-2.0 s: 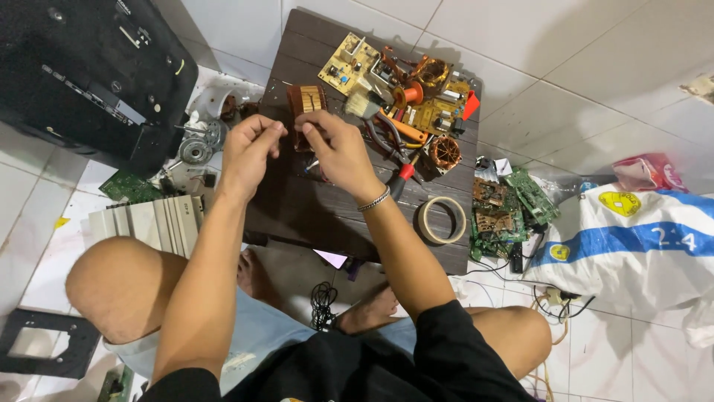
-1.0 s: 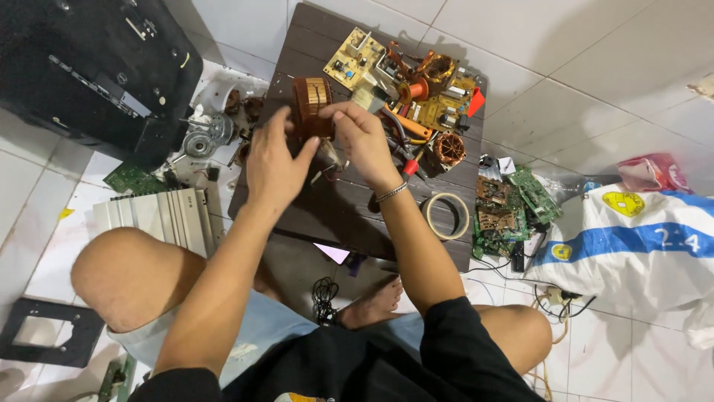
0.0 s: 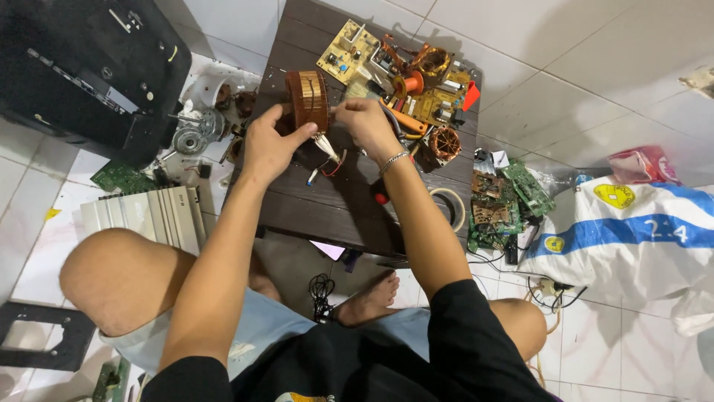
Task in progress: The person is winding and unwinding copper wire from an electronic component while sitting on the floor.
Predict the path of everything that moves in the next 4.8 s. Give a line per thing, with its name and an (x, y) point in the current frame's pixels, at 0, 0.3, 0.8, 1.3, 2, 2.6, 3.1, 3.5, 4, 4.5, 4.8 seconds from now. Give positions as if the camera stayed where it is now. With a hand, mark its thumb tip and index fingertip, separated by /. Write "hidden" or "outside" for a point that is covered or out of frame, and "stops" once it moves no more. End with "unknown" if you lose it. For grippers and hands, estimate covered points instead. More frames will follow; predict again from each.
left hand: (320, 129)/(290, 110) (280, 106)/(290, 107) (302, 113)/(302, 102) (293, 118)/(298, 109) (275, 122)/(268, 123) (319, 208)/(314, 216) (309, 143)/(287, 120) (315, 144)/(291, 127) (291, 123)/(302, 119) (279, 121)/(294, 114) (275, 122)/(272, 122)
right hand: (337, 112)/(333, 117) (331, 110)/(327, 110) (321, 105)/(324, 107) (331, 107)/(329, 109) (343, 86)/(349, 80) (305, 141)/(294, 136) (320, 144)/(315, 143) (332, 112)/(339, 109) (325, 110)/(317, 108) (331, 108)/(322, 109) (317, 108)/(313, 103)

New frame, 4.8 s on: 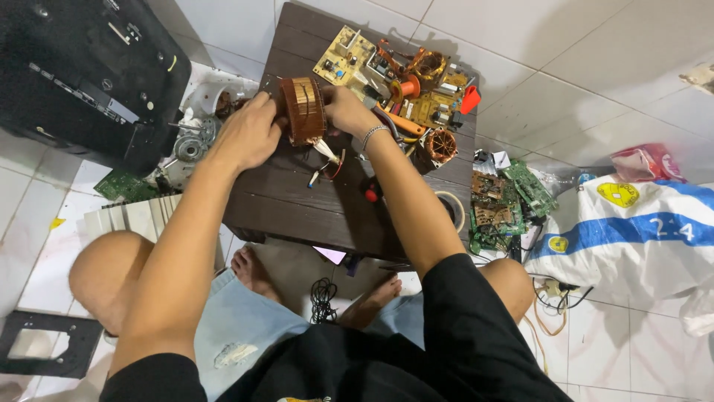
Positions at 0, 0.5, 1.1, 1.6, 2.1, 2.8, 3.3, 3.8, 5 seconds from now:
copper-wound motor stator: (302, 109) (299, 109) (296, 112) (305, 111) (317, 113) (303, 55) stops
bent loop of copper wire: (390, 58) (390, 58) (390, 58) (390, 58) (390, 58) (398, 58) (402, 59) (368, 28) (352, 23)
left hand: (273, 125)/(270, 124) (275, 138)/(272, 140) (311, 157)/(310, 149) (299, 150)/(268, 113) (308, 141)/(292, 133) (284, 168)/(283, 136) (276, 140)/(274, 109) (366, 46)/(382, 39) (334, 4)/(359, 38)
right hand: (314, 110)/(311, 106) (308, 131)/(327, 114) (309, 134)/(314, 152) (312, 141)/(311, 145) (360, 126)/(363, 126) (430, 42)/(431, 42) (419, 52)/(420, 40) (401, 7)/outside (388, 30)/(403, 34)

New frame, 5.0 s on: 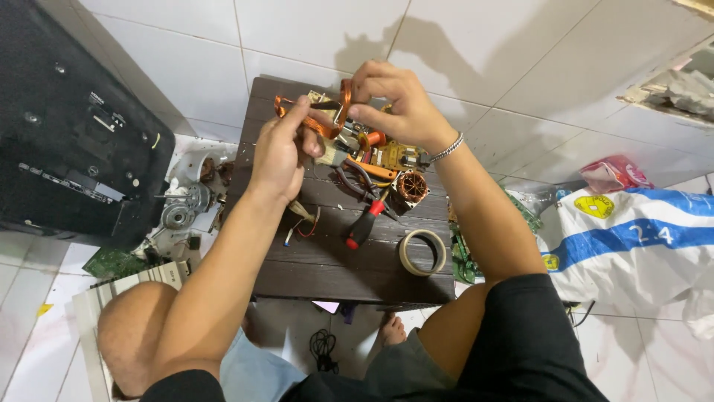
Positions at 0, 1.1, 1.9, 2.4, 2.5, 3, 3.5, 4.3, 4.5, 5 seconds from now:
bent loop of copper wire: (318, 112) (251, 85) (286, 104) (286, 118) (297, 122) (296, 133) (281, 128) (269, 112) (270, 110) (264, 122)
left hand: (300, 101)/(325, 122) (241, 78)/(266, 97) (273, 92)/(264, 102) (282, 102)/(278, 94) (308, 120)/(308, 109) (306, 137)/(291, 139) (316, 142)/(289, 141) (267, 129)/(240, 127) (272, 107)/(266, 105) (276, 129)/(263, 118)
right hand: (348, 115)/(361, 115) (353, 137)/(335, 139) (363, 87)/(364, 97) (419, 54)/(415, 56) (452, 37)/(451, 38) (471, 28)/(472, 31) (588, 3)/(583, 12) (569, 51)/(564, 47) (564, 53)/(559, 49) (576, 58)/(570, 55)

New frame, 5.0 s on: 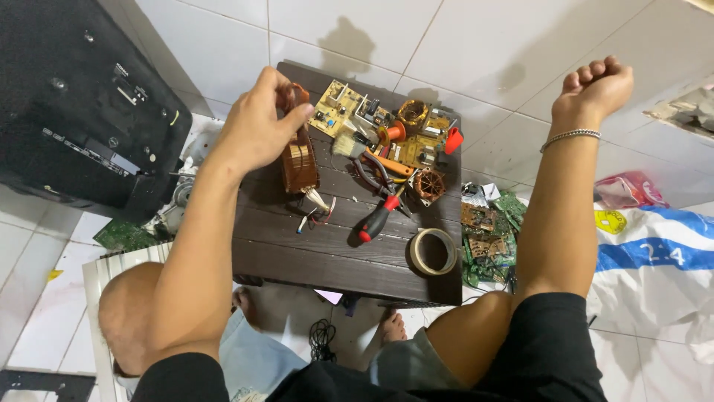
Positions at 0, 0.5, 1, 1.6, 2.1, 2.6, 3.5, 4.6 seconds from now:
bent loop of copper wire: (295, 103) (316, 107) (346, 117) (321, 109) (332, 116) (345, 120) (337, 114) (343, 116)
left hand: (304, 111)/(293, 98) (325, 129)/(315, 103) (352, 137)/(346, 120) (322, 91)/(333, 94) (329, 92)/(338, 97) (352, 111)/(358, 118) (337, 99)/(340, 97) (343, 99)/(353, 103)
right hand: (620, 68)/(614, 63) (550, 61)/(531, 92) (384, 112)/(378, 102) (370, 118)/(367, 113) (364, 119)/(364, 117) (370, 102)/(361, 106) (360, 123)/(362, 122) (361, 120)/(358, 123)

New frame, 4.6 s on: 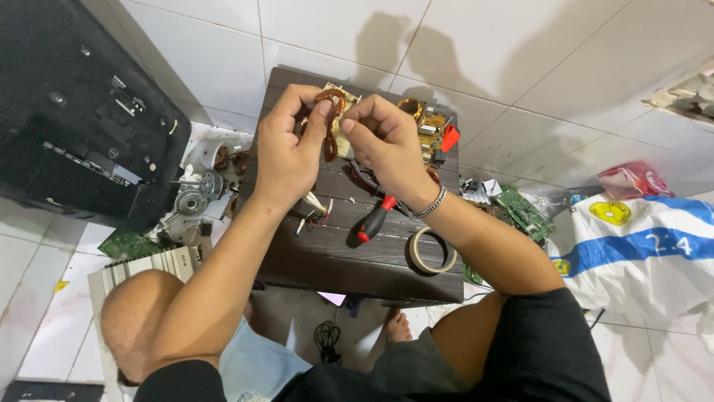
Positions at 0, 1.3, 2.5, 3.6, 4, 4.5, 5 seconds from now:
bent loop of copper wire: (329, 121) (332, 136) (337, 129) (315, 139) (275, 103) (266, 80) (274, 112)
left hand: (328, 104)/(338, 107) (335, 114)/(340, 124) (342, 115)/(341, 124) (313, 136)/(306, 141) (267, 113)/(268, 116) (277, 96)/(255, 98) (293, 101)/(281, 83)
right hand: (349, 123)/(346, 127) (359, 114)/(350, 120) (354, 119)/(351, 121) (410, 93)/(406, 85) (521, 46)/(533, 74) (581, 22)/(592, 72) (519, 45)/(529, 78)

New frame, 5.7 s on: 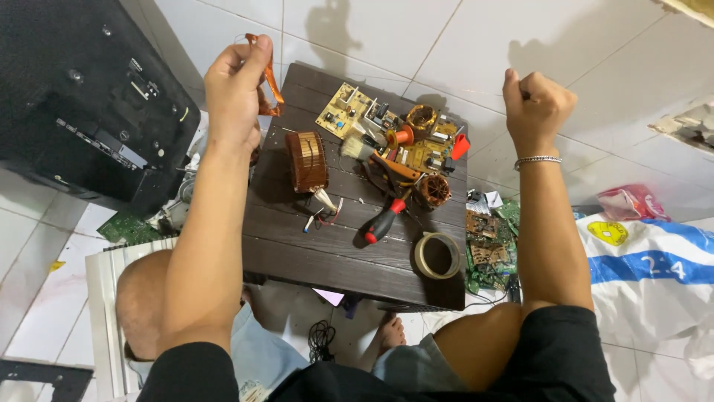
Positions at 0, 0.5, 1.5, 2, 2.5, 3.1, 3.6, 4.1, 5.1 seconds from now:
bent loop of copper wire: (266, 78) (313, 99) (360, 129) (363, 119) (363, 121) (263, 69) (231, 58) (286, 65) (347, 84)
left hand: (259, 43)/(261, 61) (311, 68)/(326, 82) (371, 130)/(365, 104) (377, 127)/(364, 102) (375, 130)/(360, 106) (263, 66)/(239, 46) (227, 44)/(205, 36) (287, 51)/(259, 58) (339, 108)/(328, 64)
right hand: (514, 73)/(525, 102) (465, 85)/(461, 83) (390, 107)/(383, 105) (382, 114)/(379, 112) (378, 120)/(374, 119) (408, 135)/(403, 132) (417, 132)/(412, 127) (389, 121)/(379, 89) (383, 111)/(369, 83)

